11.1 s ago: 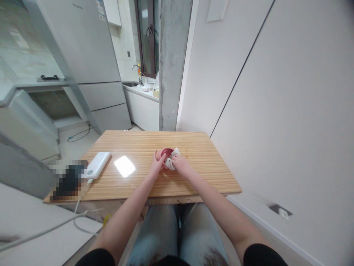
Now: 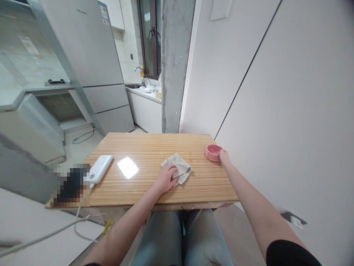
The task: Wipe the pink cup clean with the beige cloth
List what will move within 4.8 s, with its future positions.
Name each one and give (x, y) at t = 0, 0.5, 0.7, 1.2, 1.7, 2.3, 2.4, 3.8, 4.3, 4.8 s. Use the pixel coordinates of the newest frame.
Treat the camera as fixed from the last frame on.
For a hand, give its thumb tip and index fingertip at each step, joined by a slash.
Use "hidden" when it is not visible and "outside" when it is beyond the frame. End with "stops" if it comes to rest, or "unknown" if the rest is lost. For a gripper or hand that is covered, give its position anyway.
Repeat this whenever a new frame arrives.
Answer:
beige cloth: (177, 168) (176, 164) (176, 162) (174, 161) (170, 164) (175, 164) (175, 164) (174, 165) (174, 165) (178, 160)
left hand: (177, 178)/(180, 171) (183, 176)/(181, 176) (179, 170)/(175, 173) (166, 156)/(167, 157) (154, 163)/(152, 157) (154, 161)/(155, 156) (155, 162)/(157, 157) unknown
right hand: (220, 149)/(217, 149) (209, 151)/(211, 146) (193, 167)/(191, 160) (179, 176)/(178, 174) (184, 168)/(187, 159) (195, 163)/(193, 157) (196, 163)/(193, 157) (183, 177)/(184, 169) (182, 178)/(182, 171) (186, 177)/(183, 170)

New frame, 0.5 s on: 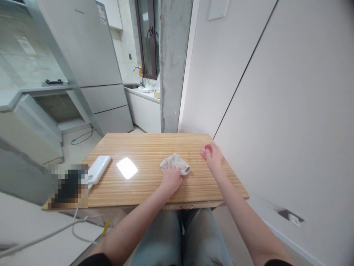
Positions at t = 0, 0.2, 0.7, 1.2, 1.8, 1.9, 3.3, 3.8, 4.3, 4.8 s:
left hand: (182, 176)/(180, 176) (178, 170)/(174, 173) (165, 156)/(166, 157) (153, 163)/(151, 157) (153, 161)/(154, 156) (154, 162)/(155, 157) unknown
right hand: (208, 151)/(209, 145) (192, 167)/(189, 159) (178, 176)/(177, 174) (183, 168)/(186, 159) (194, 163)/(192, 156) (195, 163)/(192, 157) (182, 177)/(183, 169) (181, 178)/(181, 171) (185, 177)/(182, 170) (191, 171)/(188, 165)

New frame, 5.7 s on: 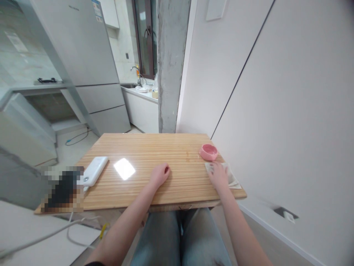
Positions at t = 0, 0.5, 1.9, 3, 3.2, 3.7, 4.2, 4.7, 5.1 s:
pink cup: (209, 152) (209, 152) (196, 150) (125, 152) stops
beige cloth: (222, 175) (223, 175) (223, 175) (217, 175) (204, 173) (128, 178) (111, 181) stops
left hand: (169, 170)/(169, 172) (173, 174)/(176, 173) (176, 170)/(178, 164) (131, 159)/(128, 158) (133, 159)/(130, 153) (144, 182)/(144, 173) (138, 174)/(138, 171) (173, 160)/(177, 155) (174, 160)/(177, 156)
right hand: (210, 171)/(208, 165) (173, 173)/(167, 167) (194, 159)/(194, 156) (212, 176)/(214, 171) (202, 176)/(203, 172) (174, 173)/(169, 167) (183, 167)/(179, 164) (174, 157)/(171, 152) (173, 156)/(170, 155)

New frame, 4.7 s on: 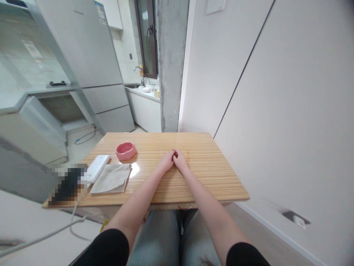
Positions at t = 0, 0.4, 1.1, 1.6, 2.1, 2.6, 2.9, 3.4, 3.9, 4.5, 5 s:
pink cup: (126, 151) (126, 151) (126, 151) (127, 150) (157, 150) (172, 155) (172, 157) (172, 156) (172, 156) (171, 154) (168, 156)
beige cloth: (112, 179) (112, 179) (112, 179) (112, 179) (112, 179) (112, 179) (112, 179) (135, 183) (183, 145) (175, 156) (172, 159)
left hand: (173, 159)/(177, 154) (174, 159)/(177, 155) (174, 159)/(178, 154) (132, 148)/(128, 149) (163, 154)/(161, 157) (177, 162)/(178, 161) (135, 165)/(140, 157) (133, 179)/(128, 172) (161, 152)/(159, 150) (167, 153)/(164, 149) (163, 149)/(166, 150)
right hand: (174, 156)/(171, 151) (173, 156)/(171, 154) (173, 155)/(171, 154) (176, 153)/(175, 148) (183, 151)/(180, 149) (179, 154)/(177, 151) (179, 154)/(177, 151) (180, 154)/(180, 149) (182, 148)/(181, 146) (169, 162)/(170, 157) (172, 164)/(171, 165)

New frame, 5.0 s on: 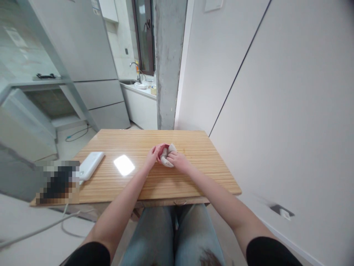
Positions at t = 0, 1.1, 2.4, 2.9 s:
left hand: (159, 146)/(161, 147) (159, 146)/(158, 145) (164, 150)/(161, 147) (165, 151)/(160, 146)

